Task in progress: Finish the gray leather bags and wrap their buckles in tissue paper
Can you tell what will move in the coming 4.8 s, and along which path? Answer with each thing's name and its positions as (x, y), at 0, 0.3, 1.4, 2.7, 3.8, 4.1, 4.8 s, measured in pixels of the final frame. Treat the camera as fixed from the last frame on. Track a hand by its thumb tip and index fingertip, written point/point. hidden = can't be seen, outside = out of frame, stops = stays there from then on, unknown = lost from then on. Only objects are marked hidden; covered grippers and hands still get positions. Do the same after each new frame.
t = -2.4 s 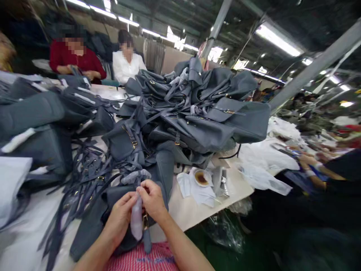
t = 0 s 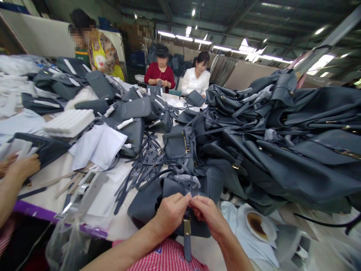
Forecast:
gray leather bag with gold buckle: (168, 205) (168, 205) (168, 205) (168, 205) (168, 205) (168, 205) (174, 78)
piece of white tissue paper: (187, 199) (177, 219) (177, 212) (178, 213) (178, 217) (186, 216) hidden
left hand: (186, 204)/(193, 197) (186, 200)/(187, 202) (184, 199)/(176, 196) (184, 199)/(186, 203) (187, 201)/(179, 199) (190, 211)/(184, 207) (105, 180)/(104, 181)
right hand: (189, 197)/(193, 209) (187, 200)/(191, 210) (190, 189)/(186, 189) (186, 202)/(190, 200) (187, 196)/(187, 194) (196, 193)/(198, 179) (211, 50)/(202, 62)

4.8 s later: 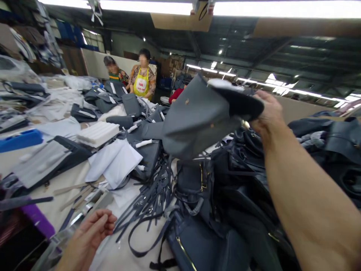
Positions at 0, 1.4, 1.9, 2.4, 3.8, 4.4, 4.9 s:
gray leather bag with gold buckle: (193, 178) (204, 196) (162, 231) (158, 236) (162, 241) (161, 245) (159, 238)
left hand: (111, 217)/(110, 215) (152, 222)/(159, 223) outside/(153, 251) unknown
right hand: (253, 94)/(239, 103) (187, 249)/(186, 257) outside (174, 260)/(180, 217) (174, 248)/(178, 248) (174, 254)/(177, 255) outside

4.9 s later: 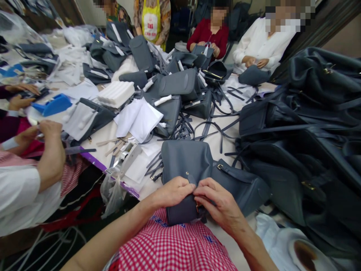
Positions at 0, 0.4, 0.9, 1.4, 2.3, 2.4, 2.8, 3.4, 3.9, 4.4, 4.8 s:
right hand: (199, 197)/(194, 200) (198, 195)/(200, 202) (200, 193)/(200, 201) (207, 193)/(202, 199) (200, 194)/(200, 201) (202, 194)/(201, 201) (202, 198)/(196, 202) (214, 203)/(208, 210) (221, 205)/(218, 204) (200, 200)/(196, 203) (204, 203)/(200, 205)

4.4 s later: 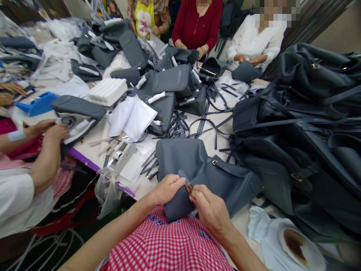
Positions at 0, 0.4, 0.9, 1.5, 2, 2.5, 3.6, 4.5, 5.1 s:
left hand: (186, 179)/(178, 190) (186, 181)/(177, 192) (188, 184)/(179, 195) (185, 180)/(176, 191) (183, 177)/(176, 188) (190, 225)/(202, 229) (169, 167)/(169, 165) (181, 169)/(182, 173) (177, 174)/(178, 174)
right hand: (194, 196)/(190, 200) (198, 199)/(194, 201) (197, 190)/(195, 193) (221, 211)/(215, 203) (223, 229)/(222, 223) (220, 210)/(218, 194) unknown

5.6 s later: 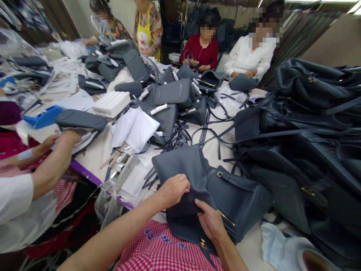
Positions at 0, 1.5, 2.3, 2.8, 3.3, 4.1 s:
gray leather bag with gold buckle: (183, 188) (188, 194) (163, 180) stops
left hand: (187, 189)/(187, 193) (175, 210)/(165, 221) (171, 204)/(160, 213) (169, 193)/(160, 205) (165, 198)/(162, 208) (150, 202)/(155, 202)
right hand: (196, 198)/(196, 192) (232, 190)/(227, 171) (167, 200)/(165, 203) (166, 197)/(169, 204) (167, 196)/(170, 202) (168, 198)/(167, 203)

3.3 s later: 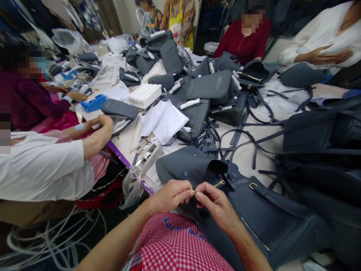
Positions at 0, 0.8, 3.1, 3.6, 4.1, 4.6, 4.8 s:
gray leather bag with gold buckle: (191, 173) (191, 173) hidden (202, 182) (197, 177) (221, 182) (217, 188)
gray leather strap: hidden hidden hidden hidden (211, 145) (305, 187) (274, 208)
left hand: (192, 193)/(188, 203) (175, 193)/(179, 195) (189, 175)/(193, 176) (220, 189)/(224, 175) (220, 193)/(221, 190) (238, 168)/(233, 171) (256, 180)/(253, 176)

